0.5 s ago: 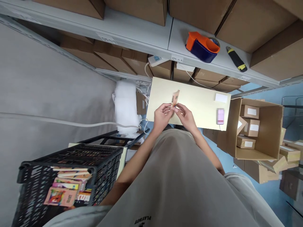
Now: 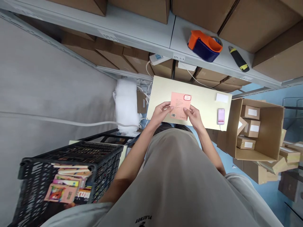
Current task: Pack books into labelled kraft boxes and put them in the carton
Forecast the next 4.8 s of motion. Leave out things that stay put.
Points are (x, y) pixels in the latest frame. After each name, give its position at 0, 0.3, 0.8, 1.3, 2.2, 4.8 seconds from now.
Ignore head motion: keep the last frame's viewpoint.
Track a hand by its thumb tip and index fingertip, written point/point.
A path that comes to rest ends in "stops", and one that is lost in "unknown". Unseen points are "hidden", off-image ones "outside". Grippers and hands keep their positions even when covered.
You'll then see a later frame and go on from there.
small pink picture book: (180, 106) (179, 107) (178, 103) (178, 107) (188, 103) (137, 99)
left hand: (173, 107)/(173, 103) (174, 108)/(171, 108) (171, 104)/(168, 97) (171, 103)/(170, 104) (190, 112)/(191, 105) unknown
right hand: (184, 107)/(180, 105) (184, 109)/(181, 109) (186, 105)/(183, 100) (186, 104)/(186, 112) (189, 103)/(182, 103) (126, 116)/(128, 117)

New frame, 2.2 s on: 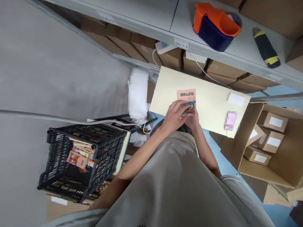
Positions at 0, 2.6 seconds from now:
small pink picture book: (187, 102) (141, 89)
right hand: (190, 101)/(183, 100) (134, 105)/(135, 106)

